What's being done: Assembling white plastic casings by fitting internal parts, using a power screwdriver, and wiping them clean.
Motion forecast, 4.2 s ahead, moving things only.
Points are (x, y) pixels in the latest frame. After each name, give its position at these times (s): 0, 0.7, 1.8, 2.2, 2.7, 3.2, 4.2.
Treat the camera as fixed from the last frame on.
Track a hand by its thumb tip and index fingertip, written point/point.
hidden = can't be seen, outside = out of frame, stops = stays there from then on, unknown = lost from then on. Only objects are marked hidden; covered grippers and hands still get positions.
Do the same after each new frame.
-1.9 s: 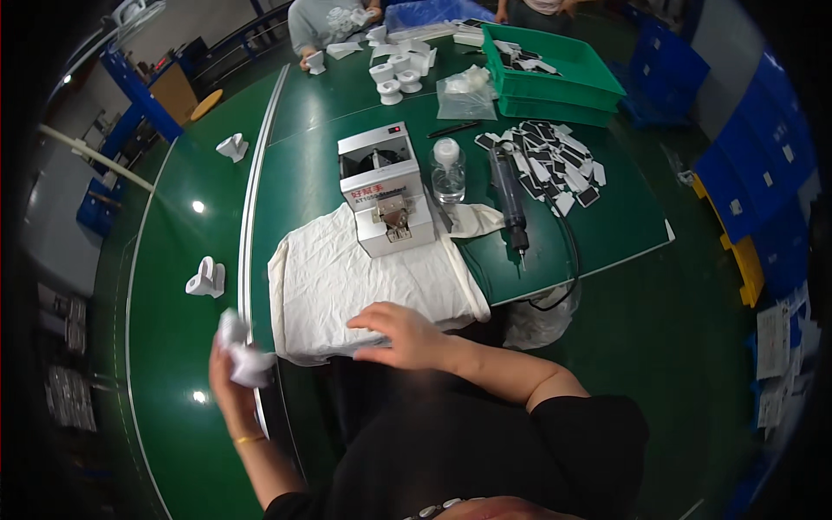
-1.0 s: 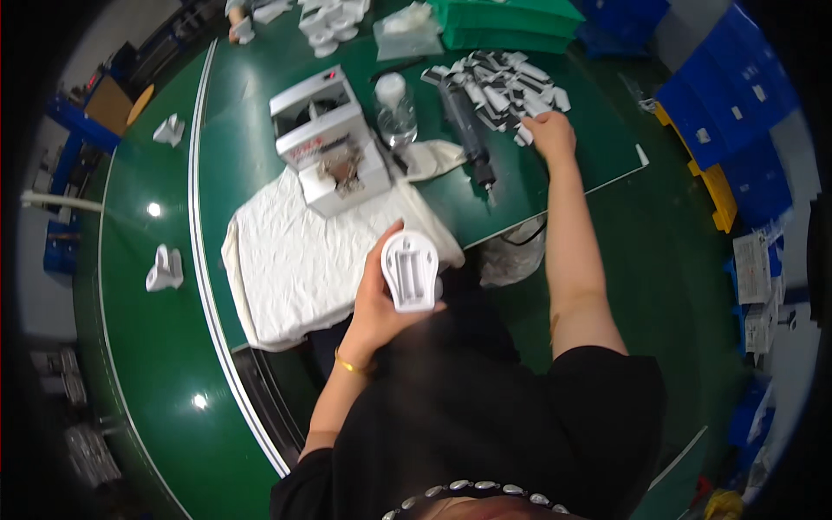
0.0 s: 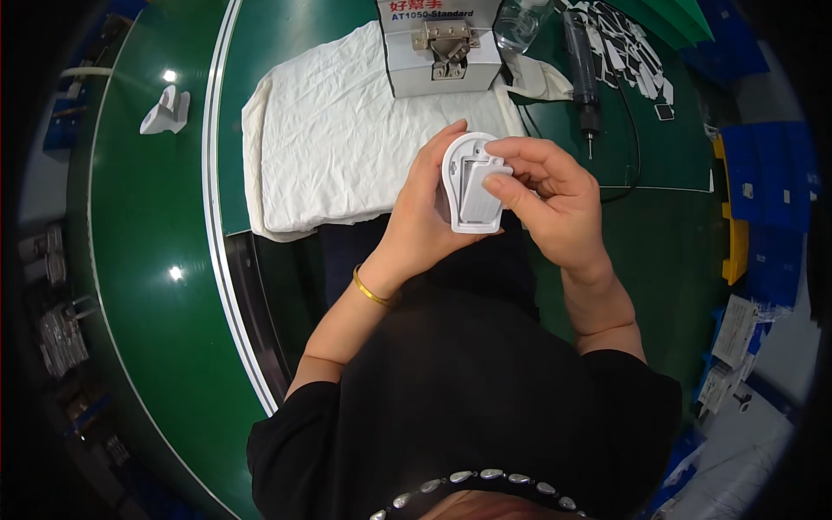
white toilet-shaped plastic casing: (472, 182) (458, 187) (423, 180) (438, 184) stops
white battery cover: (484, 191) (463, 211) (432, 187) (448, 196) (452, 197) stops
black power screwdriver: (581, 65) (581, 65) (629, 53) outside outside (504, 87) (497, 89)
left hand: (499, 230)/(461, 127) (459, 198)/(434, 119) (464, 227)/(420, 144) (467, 229)/(457, 170) (465, 228)/(462, 175) stops
right hand: (492, 185)/(489, 147) (474, 187)/(491, 109) (634, 38)/(614, 19) outside outside (454, 93)/(477, 6) (434, 99)/(457, 40)

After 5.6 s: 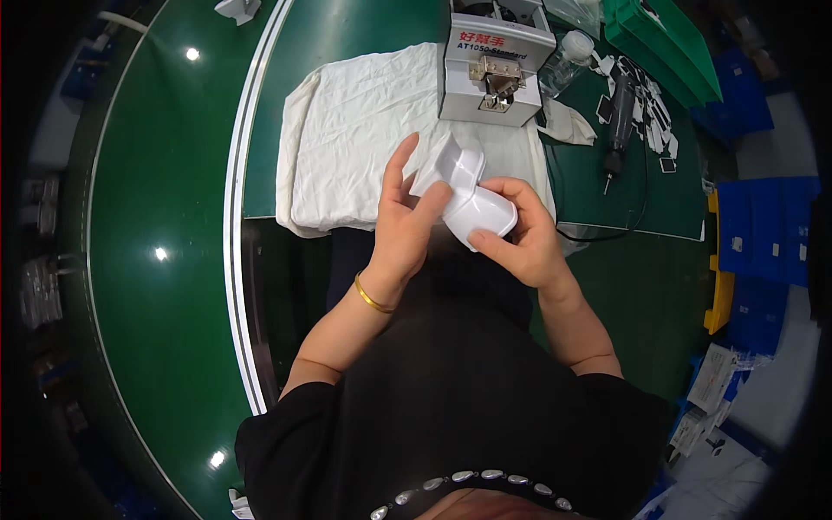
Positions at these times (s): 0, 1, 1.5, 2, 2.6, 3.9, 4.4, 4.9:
white toilet-shaped plastic casing: (468, 195) (178, 148) (192, 106) stops
white toilet-shaped plastic casing: (239, 504) (239, 504) (239, 504) (194, 462) (480, 214) (501, 189) (487, 209) (478, 213)
white battery cover: hidden hidden hidden (676, 171) (676, 171) (664, 174) (582, 182) (484, 228)
left hand: (445, 191)/(411, 139) (216, 142)/(195, 155) (184, 436)/(185, 452) (172, 417)/(169, 419) (431, 228)/(452, 156) (523, 251)/(485, 136) (507, 269)/(468, 136) (498, 271)/(480, 161)
right hand: (473, 240)/(481, 184) (429, 170)/(431, 155) (451, 162)/(449, 149) (415, 184)/(418, 173) (482, 241)/(492, 173) (654, 177)/(665, 166) (596, 174)/(601, 147) (494, 217)/(495, 191)

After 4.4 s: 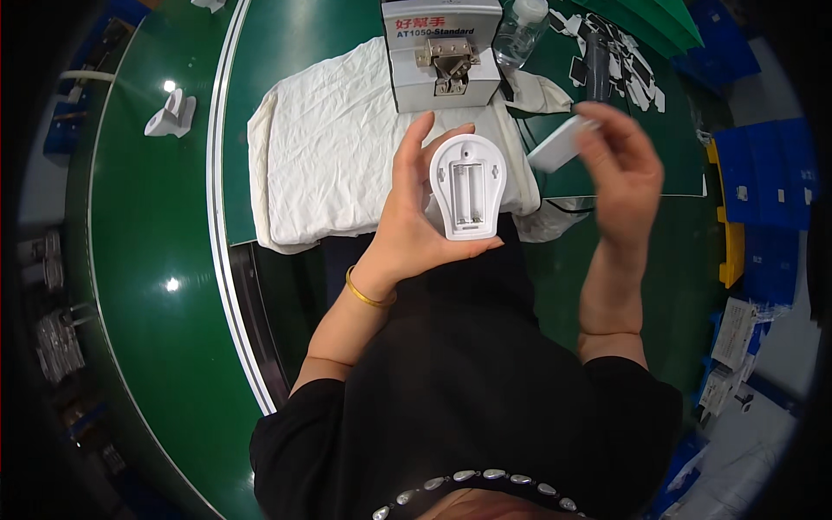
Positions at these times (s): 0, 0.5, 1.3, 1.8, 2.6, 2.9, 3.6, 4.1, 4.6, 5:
white toilet-shaped plastic casing: (468, 186) (461, 191) (457, 189) (444, 196) (441, 202) (448, 200) (453, 198) stops
white battery cover: (559, 143) (458, 207) (449, 220) (438, 207) (437, 214) (441, 211) stops
black power screwdriver: (597, 68) (597, 68) (597, 68) (594, 89) (511, 15) outside (433, 79) (385, 99) (305, 107) (374, 75)
left hand: (498, 246)/(434, 114) (489, 248)/(454, 138) (464, 217)/(430, 128) (468, 245)/(420, 141) (459, 240)/(459, 192) (465, 241)/(467, 195) unknown
right hand: (580, 135)/(581, 105) (477, 194)/(473, 166) (467, 196)/(483, 118) (599, 78)/(629, 77) (533, 4)/outside outside (484, 111)/(507, 37) (458, 132)/(492, 61) (440, 134)/(466, 71) (491, 97)/(502, 24)

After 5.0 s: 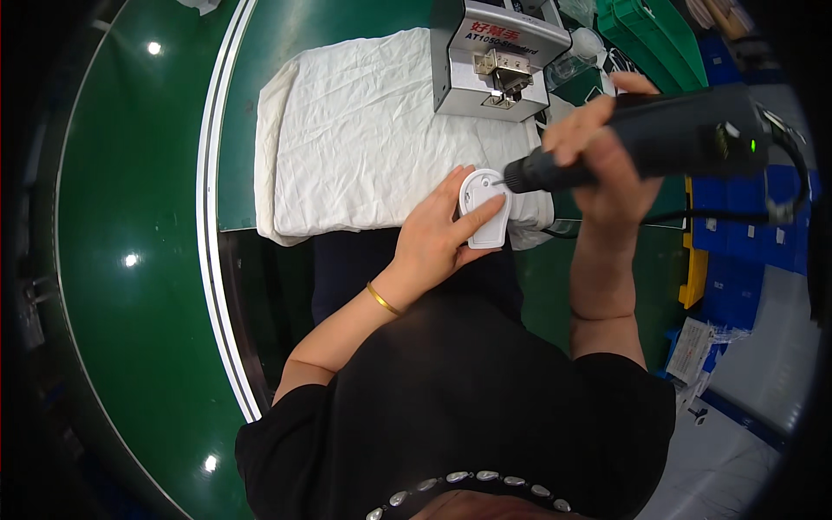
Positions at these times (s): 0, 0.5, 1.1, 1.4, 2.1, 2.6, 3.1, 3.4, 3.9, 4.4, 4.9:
white toilet-shaped plastic casing: (485, 209) (481, 210) (466, 210) (464, 208) (452, 209) (459, 213) (450, 217) (443, 220) (457, 214) stops
white battery cover: (486, 224) (482, 222) (467, 222) (465, 221) (454, 222) (460, 225) (451, 229) (446, 232) (460, 226) stops
black power screwdriver: (633, 143) (649, 163) (664, 163) (676, 182) (691, 174) (703, 167) stops
pile of black and white battery covers: (616, 68) (616, 68) (616, 68) (616, 68) (701, 113) (685, 99) (675, 102) (658, 98) stops
left hand: (490, 246)/(504, 199) (485, 247)/(496, 193) (474, 244)/(484, 193) (470, 241)/(479, 191) (461, 242)/(468, 191) (467, 246)/(474, 199) (459, 246)/(464, 199) (453, 247)/(460, 201) (468, 241)/(474, 199) (466, 245)/(473, 203) (471, 241)/(475, 196)
right hand: (592, 142)/(605, 71) (640, 136)/(644, 139) (639, 137)/(644, 133) (651, 156)/(660, 162) (644, 91)/(658, 103) (603, 88)/(618, 84) (611, 58)/(616, 63) (594, 40)/(621, 59) (595, 50)/(613, 54) (592, 46)/(600, 49) (595, 54)/(594, 43)

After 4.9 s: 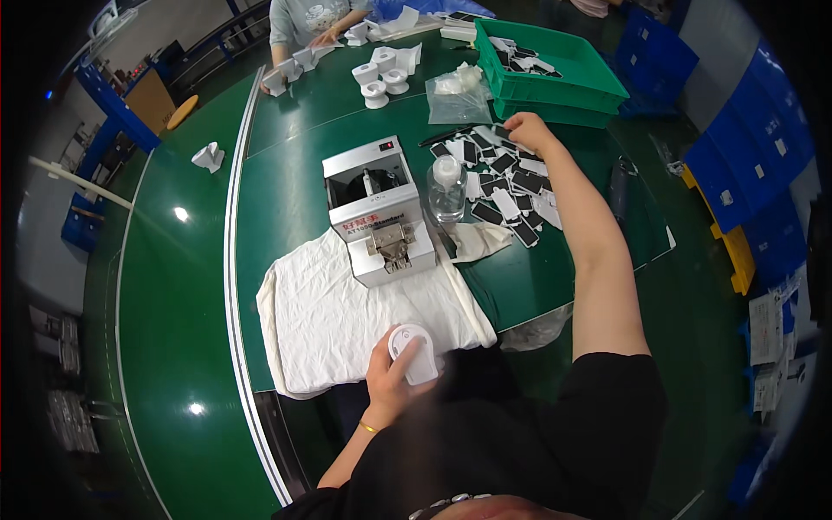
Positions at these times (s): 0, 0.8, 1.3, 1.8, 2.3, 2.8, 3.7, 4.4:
green plastic tray: (549, 64) (549, 64) (549, 64) (549, 64) (549, 64) (549, 64) (551, 68) (583, 85)
batch of black and white battery covers: (523, 57) (523, 57) (523, 57) (523, 57) (523, 57) (523, 57) (526, 66) (559, 113)
right hand: (511, 139)/(506, 129) (437, 157)/(449, 139) (451, 153)/(454, 129) (478, 167)/(467, 145) (489, 156)/(498, 149) (454, 173)/(456, 150) (551, 78)/(550, 83) (598, 132)/(608, 117)

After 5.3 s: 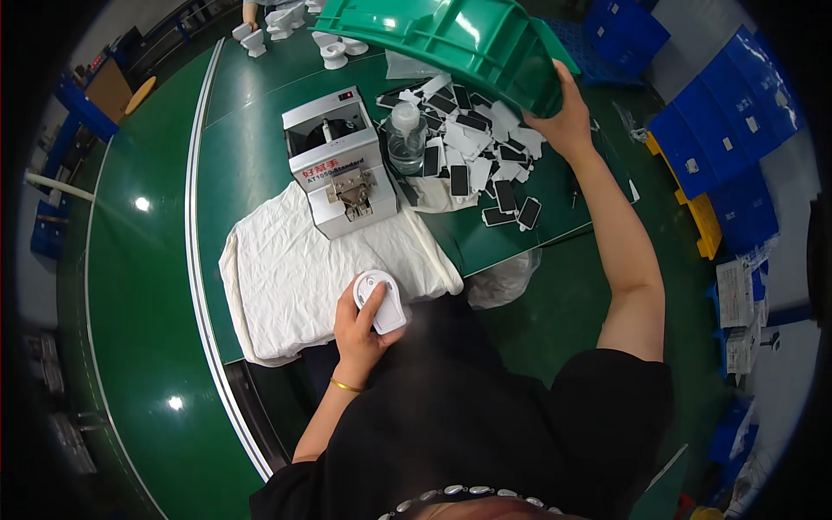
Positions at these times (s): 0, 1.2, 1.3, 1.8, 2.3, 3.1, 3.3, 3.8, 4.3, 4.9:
white toilet-shaped plastic casing: (380, 300) (377, 312) (378, 313) (379, 308) (379, 314) (384, 305) (384, 302) (375, 313) (355, 314) (332, 308)
white battery cover: (386, 309) (384, 321) (384, 322) (386, 317) (385, 322) (389, 313) (389, 311) (378, 319) (360, 318) hidden
green plastic tray: (455, 39) (518, 24) stops
left hand: (402, 320)/(381, 286) (398, 325)/(378, 296) (396, 323)/(378, 295) (401, 327)/(382, 291) (400, 324)/(382, 295) (402, 321)/(387, 288) (408, 320)/(386, 286) (409, 339)/(326, 283) (386, 344)/(278, 296) (336, 342)/(310, 305)
right hand: (525, 108)/(551, 58) (525, 18)/(518, 39) (526, 20)/(519, 48) (449, 44)/(456, 49) (378, 138)/(345, 112) (417, 100)/(405, 91) (455, 97)/(448, 93) (467, 171)/(462, 161) (391, 345)/(362, 304) (341, 323)/(326, 289)

